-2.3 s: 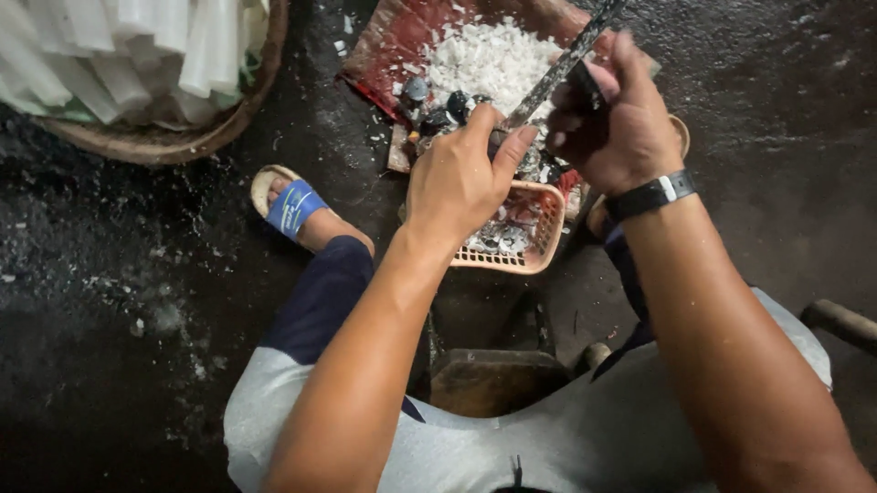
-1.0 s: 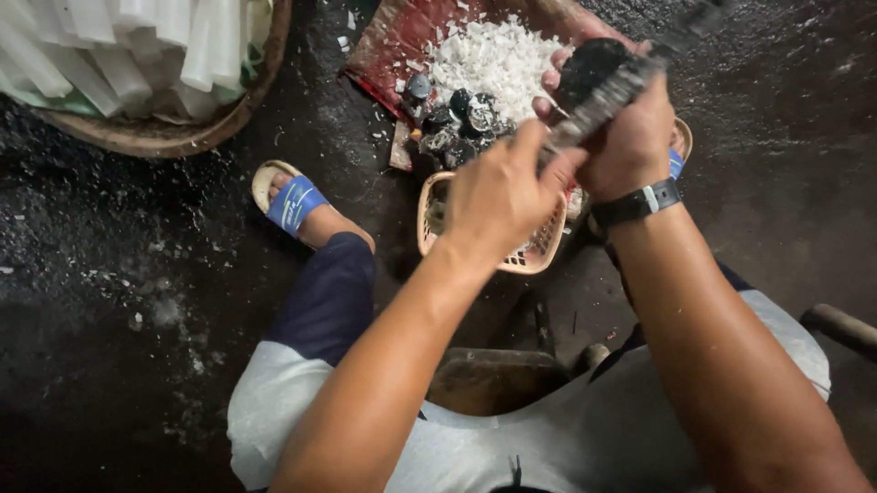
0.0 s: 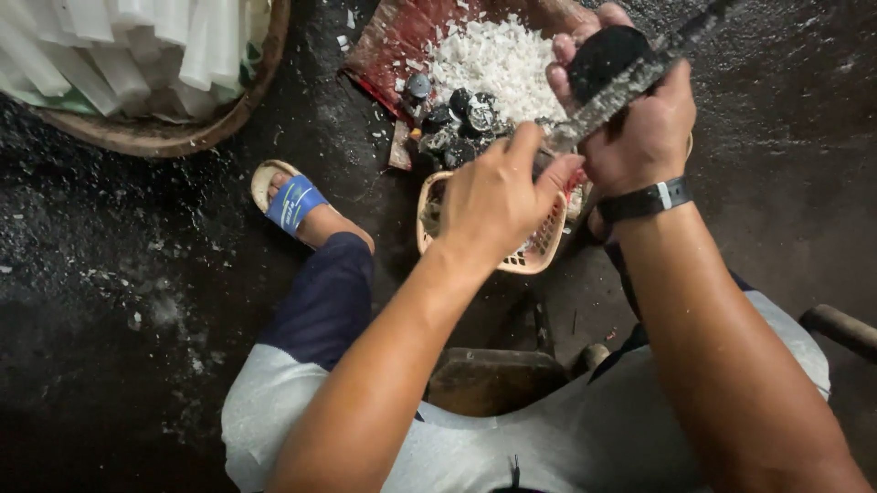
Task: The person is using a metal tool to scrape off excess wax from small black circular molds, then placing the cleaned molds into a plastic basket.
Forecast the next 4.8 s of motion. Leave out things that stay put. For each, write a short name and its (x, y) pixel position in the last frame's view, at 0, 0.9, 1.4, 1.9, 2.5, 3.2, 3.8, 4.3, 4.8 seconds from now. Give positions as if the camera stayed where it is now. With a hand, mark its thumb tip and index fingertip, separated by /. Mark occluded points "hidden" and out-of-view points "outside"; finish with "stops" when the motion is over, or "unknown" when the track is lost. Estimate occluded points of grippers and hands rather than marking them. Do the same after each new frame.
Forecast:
long metal knife: (630, 82) (587, 73) (617, 92) (540, 65) (300, 8) (384, 38) (390, 43) (486, 55) (630, 61)
large black round mold: (607, 62) (632, 55) (630, 45) (642, 65) (500, 142) hidden hidden hidden hidden
small wax-crusted mold: hidden hidden hidden hidden hidden hidden (480, 213) (499, 183) (574, 96)
left hand: (572, 161)/(534, 163) (559, 148)/(530, 154) (575, 168)/(549, 159) (524, 131)/(504, 153) (316, 49)/(308, 60) (377, 101)/(364, 97) (380, 109)/(366, 102) (452, 151)/(432, 143) (548, 182)/(523, 164)
right hand: (661, 38)/(609, 13) (676, 47)/outside (680, 32)/(653, 30) (659, 55)/(663, 23) (507, 138)/(515, 141) (485, 230)/(487, 212) (475, 217)/(482, 208) (502, 191)/(501, 175) (654, 54)/(565, 63)

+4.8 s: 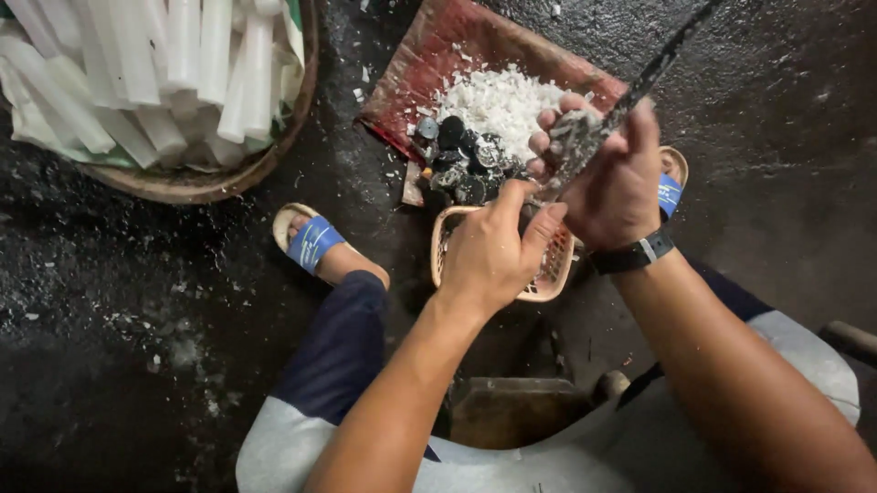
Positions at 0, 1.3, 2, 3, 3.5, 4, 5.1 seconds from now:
long metal knife: (623, 103) (604, 139) (581, 122) (607, 135) (596, 136) (554, 130) (589, 137)
small wax-crusted mold: (575, 134) (592, 140) (576, 127) (603, 121) (591, 130) (580, 136) (591, 122)
left hand: (558, 210)/(533, 195) (559, 197)/(525, 188) (549, 188)/(519, 194) (563, 194)/(541, 197) (557, 192)/(524, 181) (537, 178)/(509, 192) (557, 192)/(529, 189)
right hand: (644, 95)/(566, 106) (669, 104)/(602, 131) (602, 107)/(574, 90) (670, 84)/(590, 105) (658, 92)/(600, 123) (597, 121)/(568, 105) (642, 94)/(593, 125)

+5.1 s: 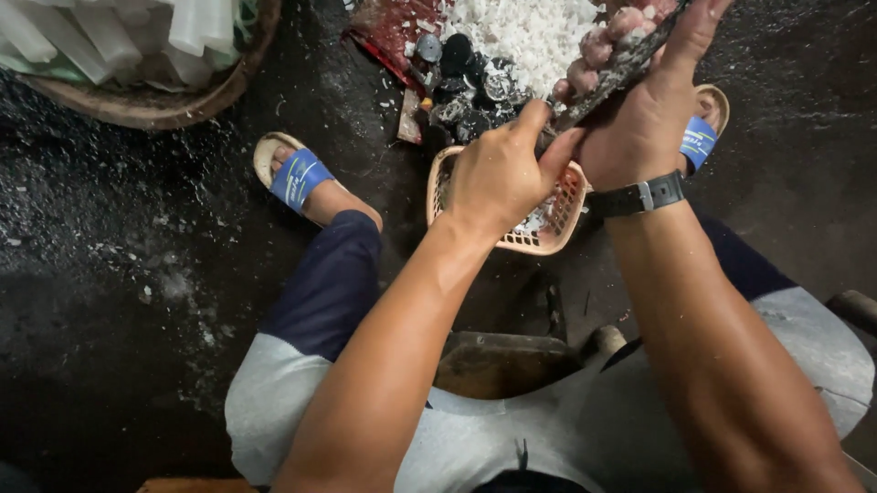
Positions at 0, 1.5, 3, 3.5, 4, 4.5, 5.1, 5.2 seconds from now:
long metal knife: (623, 66) (555, 48) (584, 45) (594, 52) (599, 45) (619, 47) (648, 29) (674, 1)
small wax-crusted mold: (630, 44) (597, 64) (619, 53) (611, 49) (618, 56) (601, 48) (608, 48) (599, 58)
left hand: (575, 136)/(542, 130) (540, 99)/(519, 107) (561, 99)/(523, 101) (565, 109)/(522, 107) (574, 99)/(532, 106) (579, 110)/(535, 110) (587, 117)/(564, 109) (581, 119)/(549, 108)
right hand: (707, 4)/(632, 48) (607, 64)/(611, 27) (610, 56)/(621, 18) (597, 64)/(583, 24) (605, 69)/(630, 48) (601, 44)/(589, 15) (635, 24)/outside (596, 44)/(572, 18)

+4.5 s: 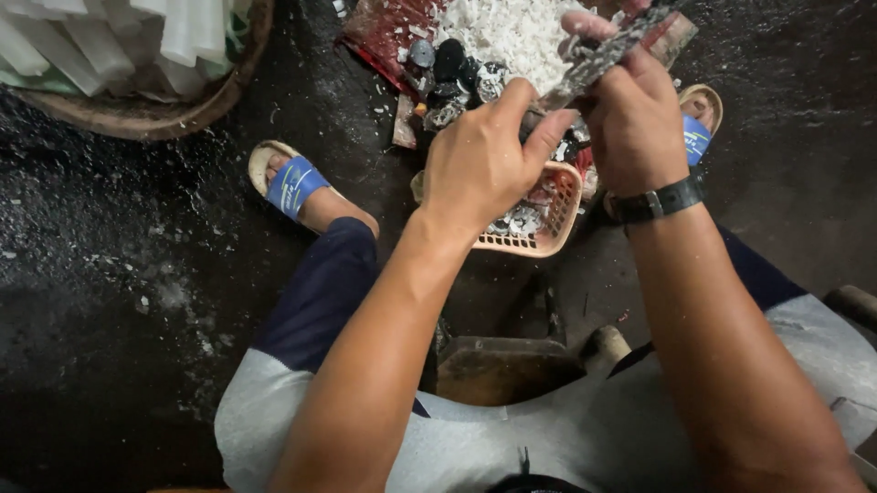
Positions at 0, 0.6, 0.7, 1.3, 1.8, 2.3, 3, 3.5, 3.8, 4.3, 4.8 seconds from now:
long metal knife: (603, 58) (631, 39) (656, 12) (603, 26) (596, 37) (591, 70) (634, 70) (655, 27) (616, 40) (658, 27) (582, 32)
small wax-crusted mold: (586, 58) (593, 57) (585, 67) hidden hidden (610, 46) (642, 57) (622, 66) (615, 69) (615, 72) (575, 70)
left hand: (566, 120)/(522, 120) (574, 126)/(552, 118) (568, 129)/(537, 117) (545, 121)/(512, 138) (533, 123)/(503, 130) (577, 104)/(550, 120) (597, 132)/(569, 142) (578, 137)/(536, 131) (583, 116)/(551, 133) (579, 148)/(545, 149) (548, 110)/(518, 119)
right hand: (587, 54)/(574, 25) (619, 34)/outside (582, 54)/(558, 29) (573, 80)/(563, 35) (563, 88)/(549, 40) (652, 39)/outside outside/(638, 31) (680, 14)/(610, 28) (725, 3)/(612, 15) (705, 13)/(613, 53) (568, 84)/(567, 17)

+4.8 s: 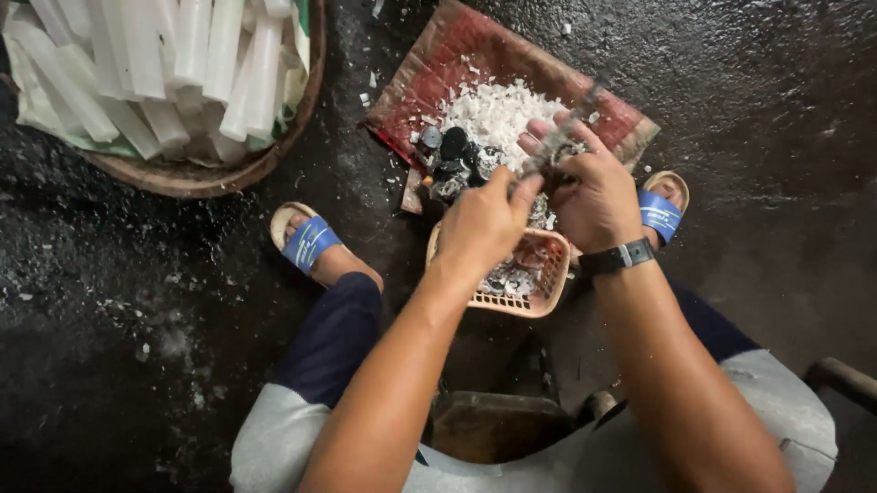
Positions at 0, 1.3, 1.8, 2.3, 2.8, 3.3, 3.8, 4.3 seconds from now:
long metal knife: (569, 126) (424, 109) (394, 125) (423, 124) (423, 123) (524, 105) (669, 130) (630, 110)
small wax-crusted mold: (565, 153) (548, 171) hidden hidden hidden hidden hidden hidden
small black round mold: hidden hidden hidden hidden hidden (532, 214) (584, 141) (590, 145)
left hand: (543, 183)/(519, 189) (407, 204)/(407, 192) (385, 192)/(366, 180) (406, 189)/(380, 171) (413, 183)/(387, 172) (486, 182)/(455, 168) (566, 234)/(529, 202) (570, 208)/(532, 195)
right hand: (559, 163)/(557, 115) (542, 166)/(548, 168) (515, 273)/(522, 286) (505, 276)/(515, 264) (508, 278)/(517, 269) (545, 210)/(539, 199) (569, 184)/(591, 93) (623, 144)/(587, 108)

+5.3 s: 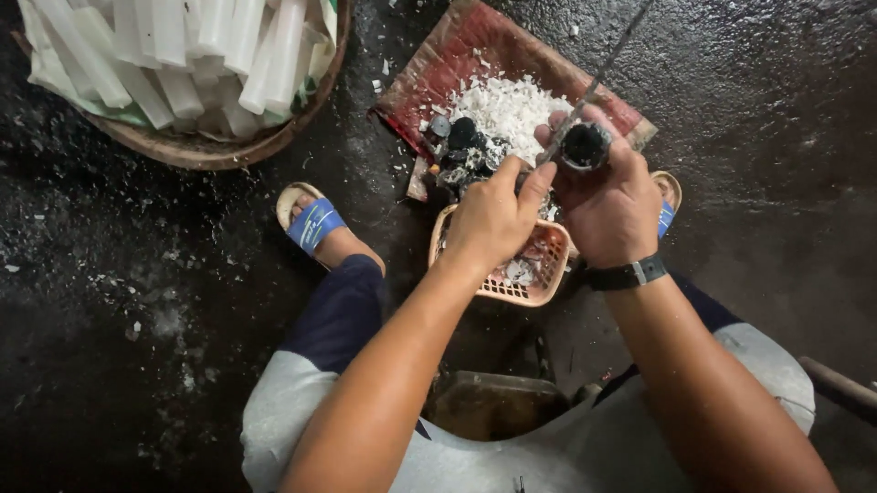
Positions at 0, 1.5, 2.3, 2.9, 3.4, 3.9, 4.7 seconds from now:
long metal knife: (596, 82) (594, 89) (586, 90) (642, 101) (605, 94) (644, 106) (624, 101)
small black round mold: (584, 145) (580, 147) (598, 138) (589, 134) (602, 134) (591, 130) (598, 140)
left hand: (550, 172)/(529, 180) (560, 166)/(538, 179) (551, 167)/(522, 176) (568, 194)/(537, 184) (555, 175)/(523, 175) (569, 188)/(532, 189) (558, 177)/(527, 184)
right hand: (614, 143)/(586, 107) (599, 144)/(587, 109) (626, 133)/(601, 106) (591, 146)/(592, 93) (611, 131)/(598, 110) (589, 144)/(604, 102) (600, 136)/(607, 99)

